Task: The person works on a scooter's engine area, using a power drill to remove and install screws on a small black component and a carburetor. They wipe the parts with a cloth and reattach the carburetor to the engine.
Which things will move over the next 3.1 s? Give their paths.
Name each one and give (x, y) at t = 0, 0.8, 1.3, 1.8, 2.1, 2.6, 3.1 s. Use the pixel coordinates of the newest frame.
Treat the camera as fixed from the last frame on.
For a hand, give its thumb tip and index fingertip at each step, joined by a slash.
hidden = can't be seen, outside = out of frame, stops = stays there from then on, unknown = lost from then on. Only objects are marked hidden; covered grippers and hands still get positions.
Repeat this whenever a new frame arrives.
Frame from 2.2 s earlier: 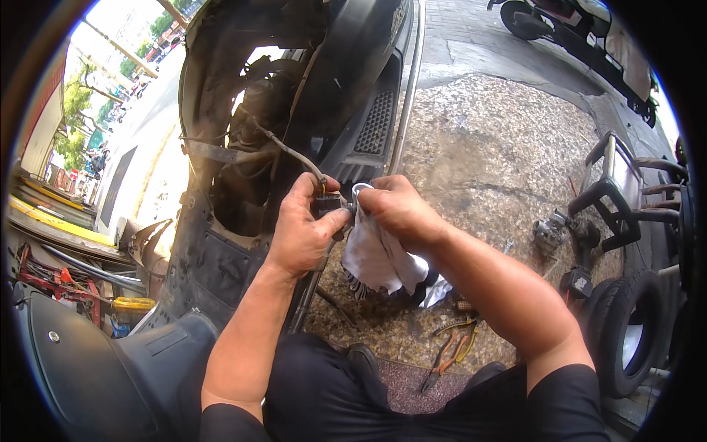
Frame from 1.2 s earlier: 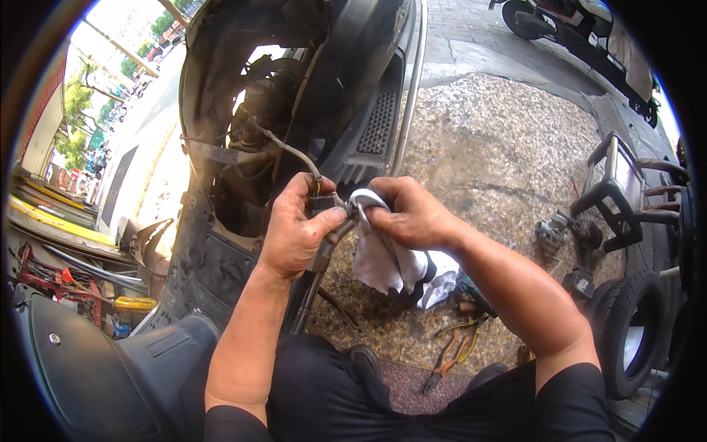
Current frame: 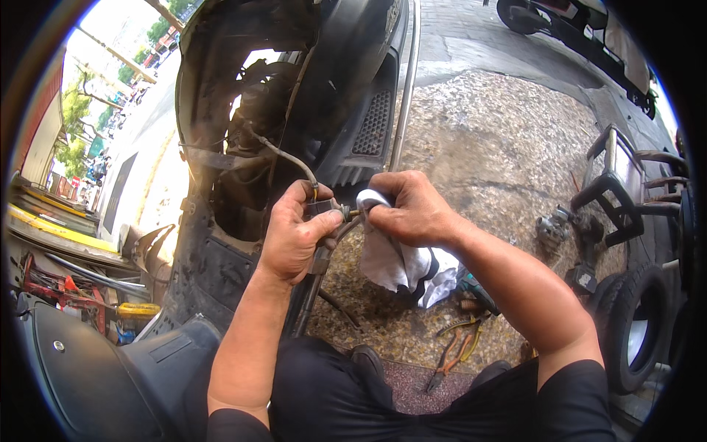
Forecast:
white cloth with zebra stripes: (400, 263) (387, 268) (567, 138) (672, 312) (649, 314) stops
small black wired component: (319, 209) (310, 208) (299, 196) (299, 187) (299, 191) (306, 183) (301, 184)
small metal carburetor housing: (341, 211) hidden hidden (318, 187) (318, 187) (322, 182) (304, 195)
left hand: (337, 214)/(329, 195) (326, 221)/(317, 200) (305, 201)/(299, 182) (293, 188)/(292, 167) (290, 188)/(288, 173) (293, 185)/(295, 166) (289, 187)/(295, 161)
right hand: (371, 210)/(374, 205) (344, 204)/(352, 213) unknown

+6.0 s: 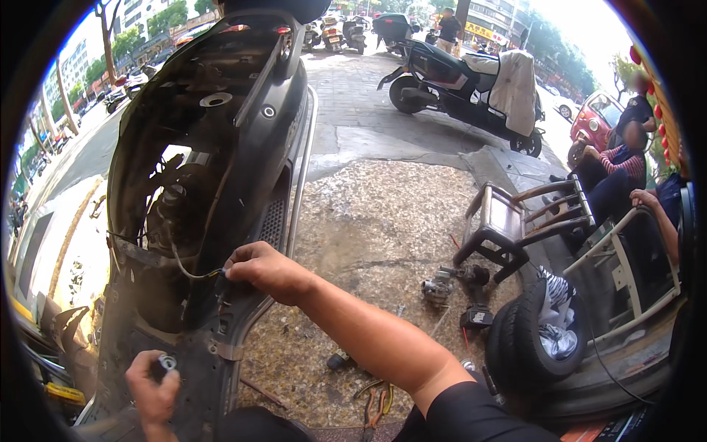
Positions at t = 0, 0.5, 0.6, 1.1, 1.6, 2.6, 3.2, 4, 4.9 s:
small black wired component: (222, 283) (229, 255) (229, 253) (217, 264) (220, 269) (233, 269) (236, 271) (237, 275) (237, 279)
small metal carburetor housing: (166, 364) (205, 284) (204, 290) (212, 288) (216, 285) (218, 291) (226, 292) (222, 296) (222, 300)
left hand: (168, 374)/(159, 359) (213, 295)/(203, 279) (212, 301)/(203, 284) (220, 302)/(212, 280) (225, 300)/(217, 280) (230, 297)/(225, 281) (238, 300)/(226, 282) (233, 308)/(227, 289) (236, 309)/(227, 292)
right hand: (227, 274)/(225, 276) (237, 242)/(233, 244) (237, 241)/(233, 242) (220, 257)/(222, 251) (225, 265)/(224, 255) (238, 272)/(240, 261) (239, 274)/(237, 270) (236, 283)/(237, 278) (238, 289)/(234, 279)

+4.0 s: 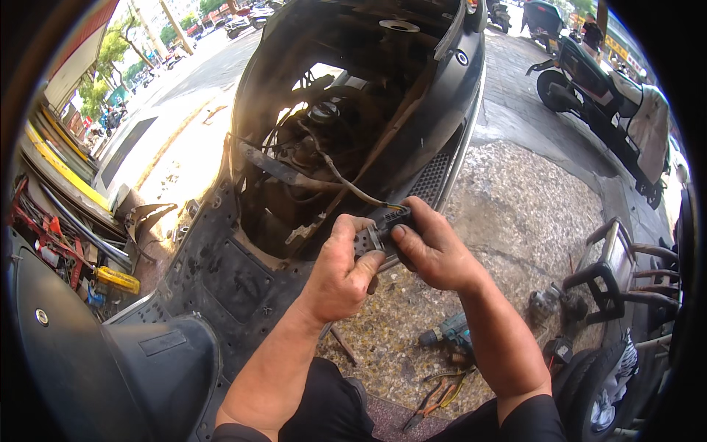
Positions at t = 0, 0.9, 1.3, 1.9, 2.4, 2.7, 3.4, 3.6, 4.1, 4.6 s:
small black wired component: (395, 222) (394, 226) (396, 225) (385, 225) (363, 219) (331, 197) (333, 202) (337, 199) (355, 199) (353, 202)
small metal carburetor housing: (368, 240) (368, 244) (371, 243) (363, 237) (350, 236) (321, 227) (321, 229) (324, 225) (339, 219) (337, 222)
teal cordless drill: (453, 333) (453, 333) (453, 333) (453, 333) (453, 333) (453, 333) (454, 328) (464, 337) (470, 271) (455, 277)
left hand: (375, 257)/(376, 233) (381, 259)/(376, 237) (381, 259)/(376, 234) (364, 246)/(376, 229) (348, 229)/(359, 217) (313, 217)/(328, 212) (317, 219)/(329, 211) (318, 214)/(330, 207) (332, 213)/(345, 207) (330, 215)/(341, 211)
right hand: (394, 230)/(393, 225) (393, 238)/(389, 225) (394, 237)/(390, 226) (383, 239)/(392, 230) (409, 237)/(414, 220) (481, 383)/(477, 375) (466, 354)/(477, 338) (470, 363)/(481, 346) (470, 295)/(467, 278) (455, 299)/(455, 288)

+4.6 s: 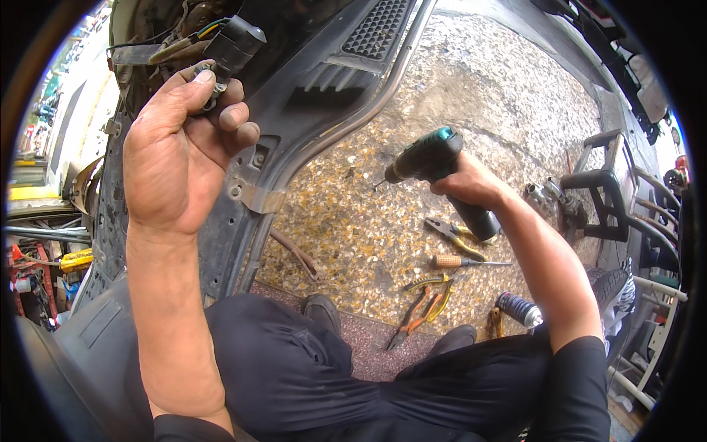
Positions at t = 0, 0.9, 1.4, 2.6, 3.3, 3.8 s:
small black wired component: (234, 45) (246, 42) (221, 40) (213, 35) (224, 40) (237, 57)
small metal carburetor housing: (211, 84) (237, 86) (227, 80) (214, 74) (216, 80) (218, 96)
teal cordless drill: (433, 158) (532, 149) (562, 124) (451, 248) (545, 143) (538, 117)
left hand: (194, 78)/(216, 66) (225, 71)/(236, 67) (213, 67)/(226, 64) (202, 63)/(206, 60) (201, 70)/(215, 52) (206, 77)/(231, 56)
right hand: (436, 186)/(434, 172) (537, 214)/(519, 148) (546, 225)/(527, 125) (458, 275)/(457, 199) (514, 217)/(512, 151) (513, 196)/(505, 129)

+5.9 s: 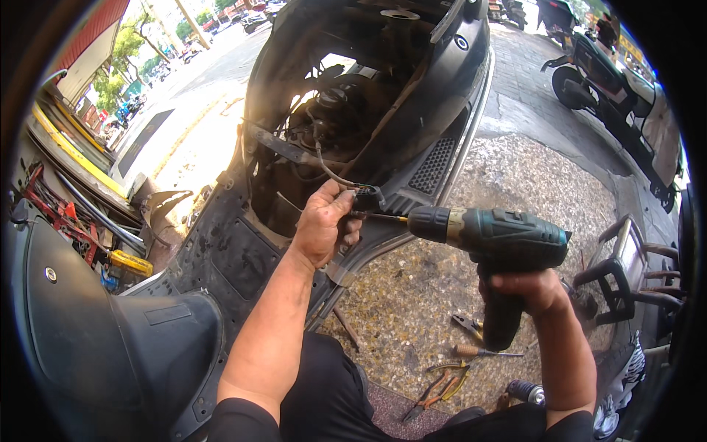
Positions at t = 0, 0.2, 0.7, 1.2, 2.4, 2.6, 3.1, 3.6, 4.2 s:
small black wired component: (368, 199) (367, 198) (361, 198) (364, 200) (358, 190) (349, 190) (335, 187) (342, 189) (322, 182)
small metal carburetor housing: (350, 218) (350, 218) hidden hidden hidden hidden hidden hidden (313, 208)
teal cordless drill: (505, 240) (504, 240) (503, 247) (506, 244) (399, 157) (389, 150) (382, 142) (386, 143) (528, 228)
left hand: (351, 190)/(363, 190) (350, 189)/(360, 190) (345, 192)/(360, 198) (347, 192)/(362, 196) (341, 189)/(355, 191) (333, 187)/(343, 189) (319, 184)/(329, 188) (321, 187)/(333, 190) (298, 179)/(313, 177)
right hand: (493, 285)/(483, 245) (492, 284)/(481, 246) (482, 296)/(476, 261) (492, 295)/(481, 251) (367, 197)/(371, 164) (357, 189)/(364, 160) (345, 182)/(348, 151) (348, 175)/(353, 151) (508, 292)/(503, 232)

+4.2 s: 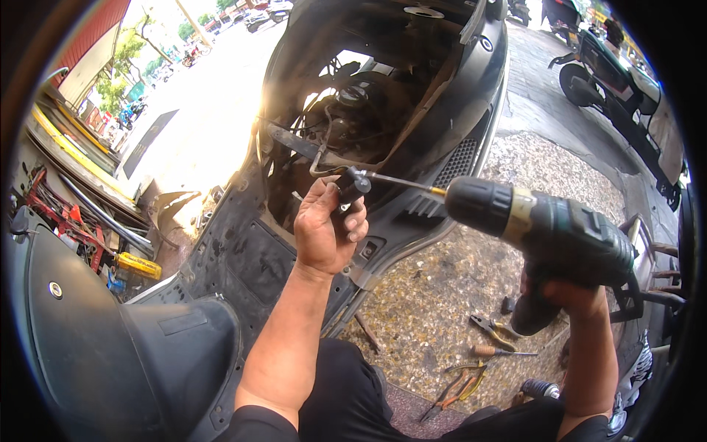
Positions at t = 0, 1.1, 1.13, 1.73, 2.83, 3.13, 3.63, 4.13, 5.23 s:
small black wired component: (351, 185) (377, 187) (377, 187) (383, 195) (382, 185) (371, 192) (375, 202) (366, 217) (369, 213)
small metal carburetor housing: (341, 212) (360, 211) (360, 212) (366, 216) (362, 210) (354, 213) (355, 219) hidden hidden
teal cordless drill: (558, 234) (539, 248) (538, 247) (537, 243) (552, 245) (531, 273) (525, 277) (570, 254) (567, 207)
left hand: (326, 182)/(342, 180) (347, 184)/(362, 179) (348, 184)/(363, 180) (356, 187)/(370, 178) (362, 181)/(370, 181) (353, 187)/(365, 189) (355, 190)/(367, 188) (349, 190)/(358, 192) (352, 174)/(390, 178)
right hand: (538, 297)/(534, 238) (521, 304)/(519, 257) (522, 304)/(520, 257) (522, 300)/(518, 249) (557, 277)/(535, 251) (527, 295)/(526, 273) (518, 297)/(518, 279) (563, 285)/(558, 260) (555, 258)/(545, 209)

